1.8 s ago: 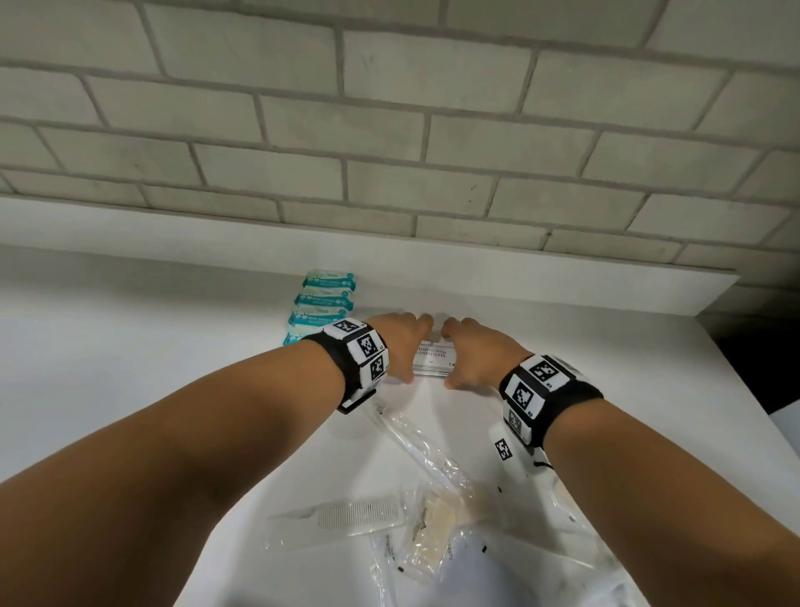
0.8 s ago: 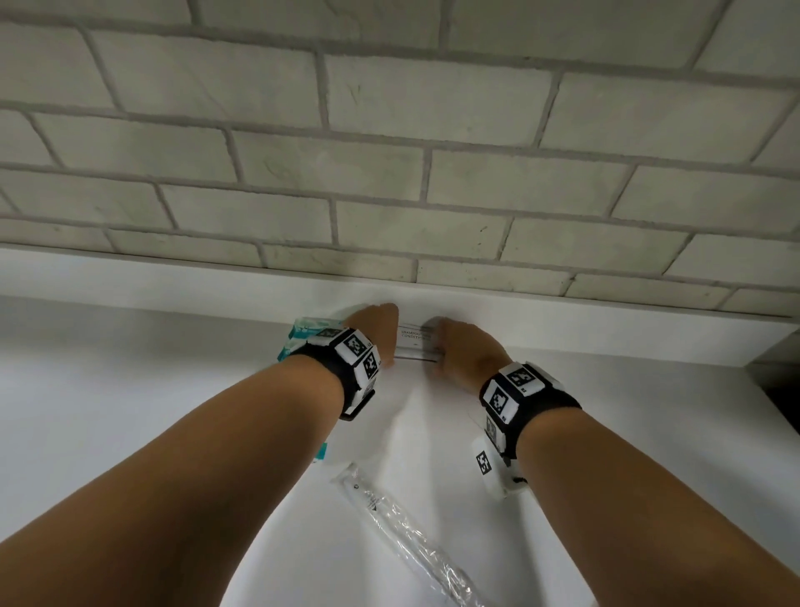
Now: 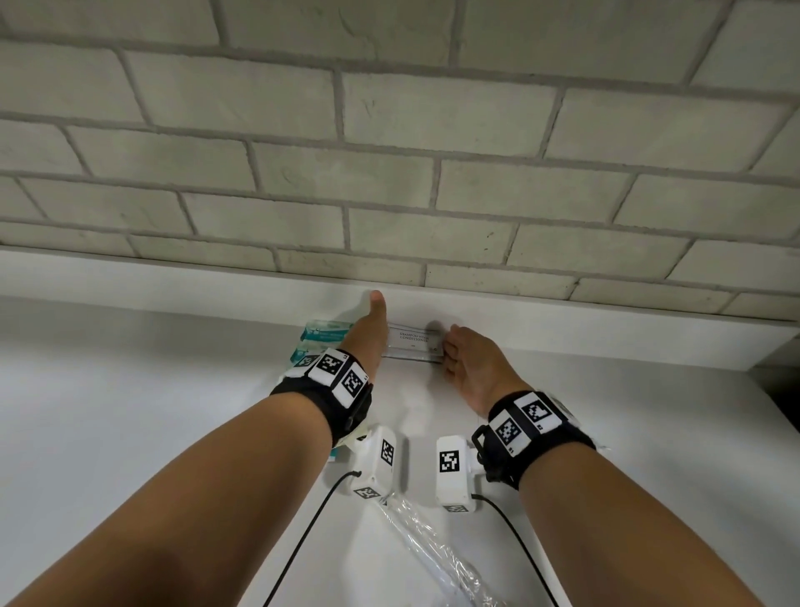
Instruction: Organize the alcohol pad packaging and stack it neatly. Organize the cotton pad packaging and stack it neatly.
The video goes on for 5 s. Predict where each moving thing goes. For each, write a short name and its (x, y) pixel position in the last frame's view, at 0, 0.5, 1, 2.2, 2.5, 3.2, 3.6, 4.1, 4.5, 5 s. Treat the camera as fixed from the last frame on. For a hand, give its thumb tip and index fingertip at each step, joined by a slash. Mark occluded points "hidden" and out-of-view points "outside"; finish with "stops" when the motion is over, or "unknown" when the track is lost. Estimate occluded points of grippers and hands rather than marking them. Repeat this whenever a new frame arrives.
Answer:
left hand: (378, 288)/(401, 326) (452, 365)/(445, 367) outside outside outside outside outside outside outside outside
right hand: (451, 332)/(428, 328) (483, 379)/(474, 367) outside outside outside outside outside outside outside outside/(700, 606)

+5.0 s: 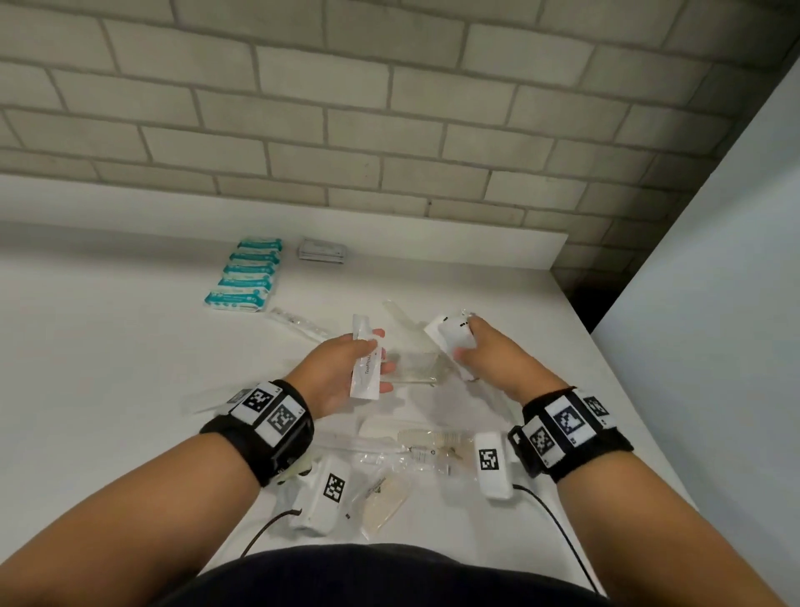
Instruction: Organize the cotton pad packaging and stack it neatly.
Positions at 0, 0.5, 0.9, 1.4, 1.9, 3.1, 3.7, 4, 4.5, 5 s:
bunch of white cotton pad packets: (366, 359) (375, 348) (317, 337) (275, 319) (227, 301) (267, 306) (255, 312) (305, 323) (264, 316) (305, 319)
left hand: (378, 344)/(387, 333) (384, 349)/(395, 337) (324, 326)/(340, 319) (284, 329)/(290, 300) (236, 294)/(254, 291) (261, 310)/(281, 307) (255, 304)/(256, 285) (247, 311)/(265, 305) (255, 334)/(255, 327) (231, 293)/(258, 300)
right hand: (452, 350)/(454, 334) (378, 342)/(409, 342) (370, 330)/(368, 331) (297, 313)/(306, 314) (259, 324)/(246, 321) (273, 305)/(272, 296) (272, 317)/(269, 318) (298, 321)/(307, 322) (269, 314)/(277, 303) (293, 318)/(302, 320)

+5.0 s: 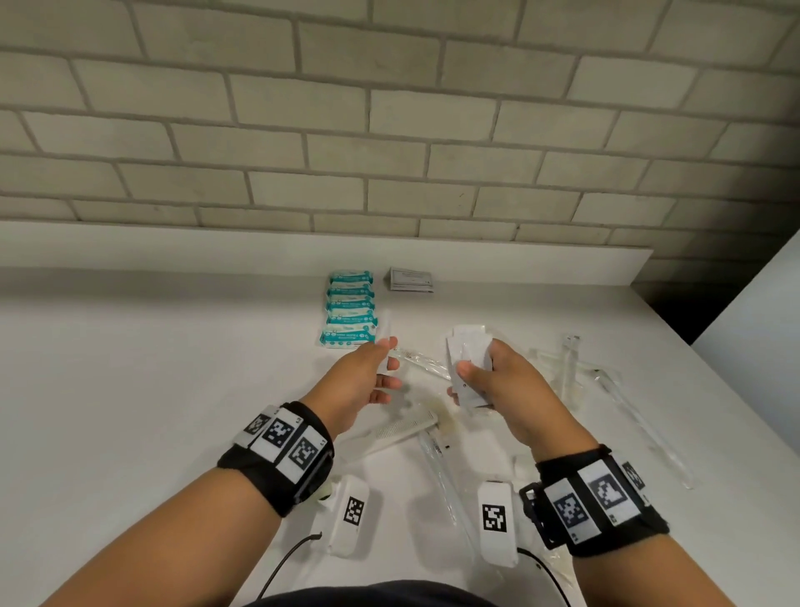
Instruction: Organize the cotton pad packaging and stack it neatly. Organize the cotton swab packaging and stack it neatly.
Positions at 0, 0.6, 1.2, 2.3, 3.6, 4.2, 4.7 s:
bunch of white cotton pad packets: (469, 362) (449, 346) (441, 348) (444, 369) (423, 300) (419, 304) (425, 306)
left hand: (384, 338)/(400, 342) (416, 323)/(430, 348) (417, 309)/(448, 330) (463, 333)/(472, 340) (418, 315)/(410, 306) (413, 318)/(404, 308) (432, 315)/(420, 308)
right hand: (456, 362)/(464, 363) (438, 341)/(438, 333) (437, 349)/(441, 336) (430, 422)/(430, 294) (423, 318)/(420, 309) (426, 318)/(417, 303) (456, 322)/(451, 308)

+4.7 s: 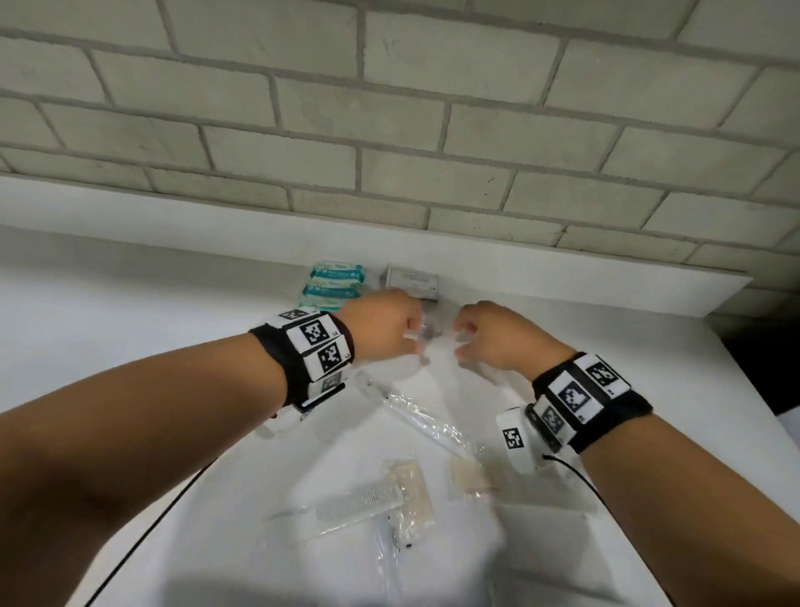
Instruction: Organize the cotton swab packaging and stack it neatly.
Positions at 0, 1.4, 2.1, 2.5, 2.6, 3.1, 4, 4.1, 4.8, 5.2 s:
bunch of clear cotton swab packets: (410, 498) (499, 477) (520, 520) (597, 443) (593, 445) (567, 458) (484, 394) (428, 377) (517, 370) (465, 382)
left hand: (423, 347)/(410, 331) (515, 543)/(484, 520) (546, 590)/(549, 539) (663, 521)/(641, 484) (643, 504)/(619, 469) (631, 530)/(587, 469) (547, 445)/(486, 404) (484, 421)/(428, 396) (585, 414)/(581, 391) (542, 485)/(533, 429)
right hand: (456, 355)/(453, 333) outside outside/(687, 600) outside/(634, 571) outside/(645, 574) outside/(683, 600) (700, 561)/(713, 521) (729, 535)/(744, 495) (723, 435)/(748, 410) (558, 388)/(580, 378)

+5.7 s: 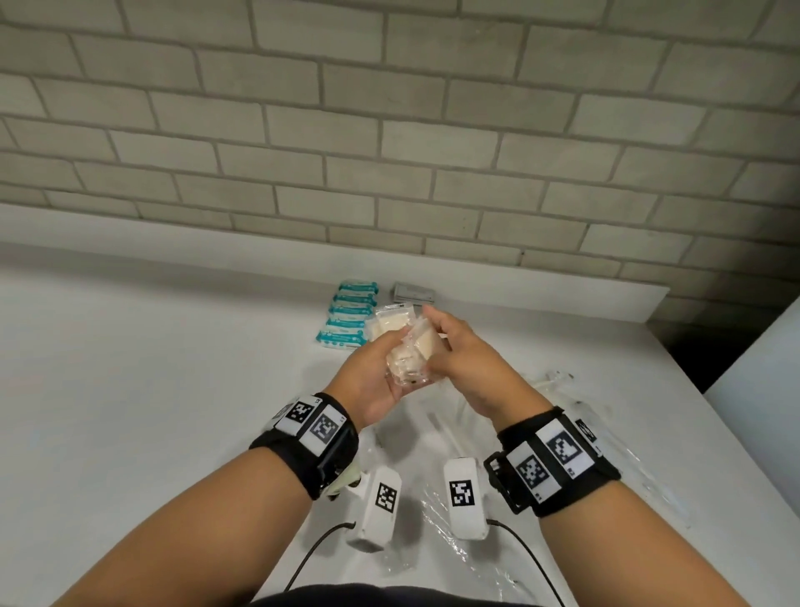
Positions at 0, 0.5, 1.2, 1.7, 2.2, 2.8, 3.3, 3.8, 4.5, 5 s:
bunch of clear cotton swab packets: (405, 342) (366, 352) (388, 361) (355, 374) (348, 359) (361, 374) (330, 373) (340, 369) (322, 367) (326, 368)
left hand: (411, 331)/(426, 325) (388, 348)/(383, 337) (402, 377)/(398, 353) (356, 371)/(364, 356) (351, 355)/(360, 348) (373, 370)/(369, 349) (335, 372)/(342, 358) (353, 358)/(360, 348) (344, 366)/(347, 358) (335, 369)/(339, 360)
right hand: (422, 367)/(421, 305) (425, 374)/(430, 355) (419, 348)/(421, 351) (415, 358)/(414, 362) (372, 356)/(376, 354) (378, 360)/(380, 356) (394, 352)/(398, 355) (339, 349)/(349, 359) (407, 335)/(409, 345) (371, 342)/(372, 348)

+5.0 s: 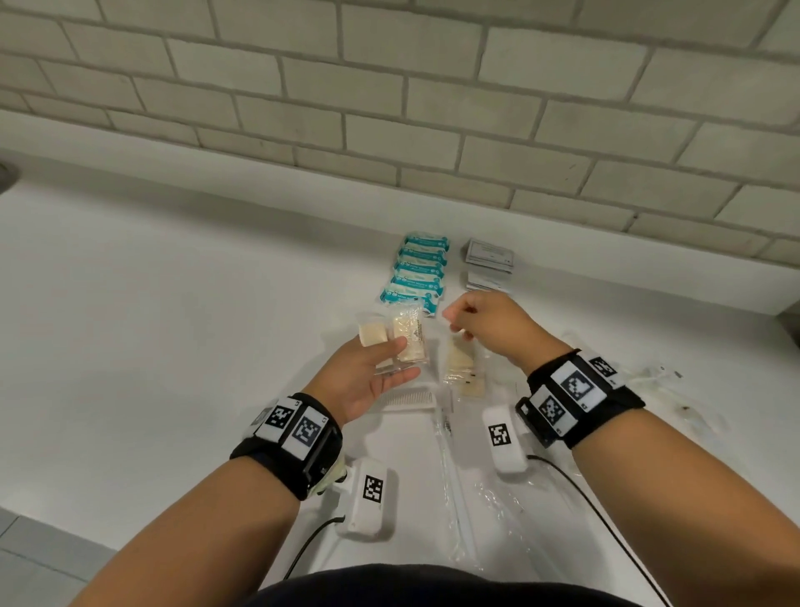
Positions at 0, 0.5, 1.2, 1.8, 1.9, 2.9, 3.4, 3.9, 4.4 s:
bunch of clear cotton swab packets: (395, 338) (417, 334) (430, 331) (429, 352) (432, 357) (424, 334) (456, 357) (463, 373) (453, 335)
left hand: (405, 341)/(409, 329) (438, 337)/(443, 323) (439, 342)/(425, 325) (433, 332)/(433, 319) (439, 337)/(435, 322) (412, 309)/(423, 309) (448, 325)/(445, 333) (464, 348)/(446, 355) (455, 356)/(450, 301)
right hand: (446, 313)/(446, 320) (431, 328)/(439, 333) (454, 334)/(475, 345) (447, 347)/(450, 344) (443, 344)/(444, 342) (437, 338)/(444, 340) (455, 328)/(459, 332) (451, 362)/(474, 374) (468, 347)/(456, 320)

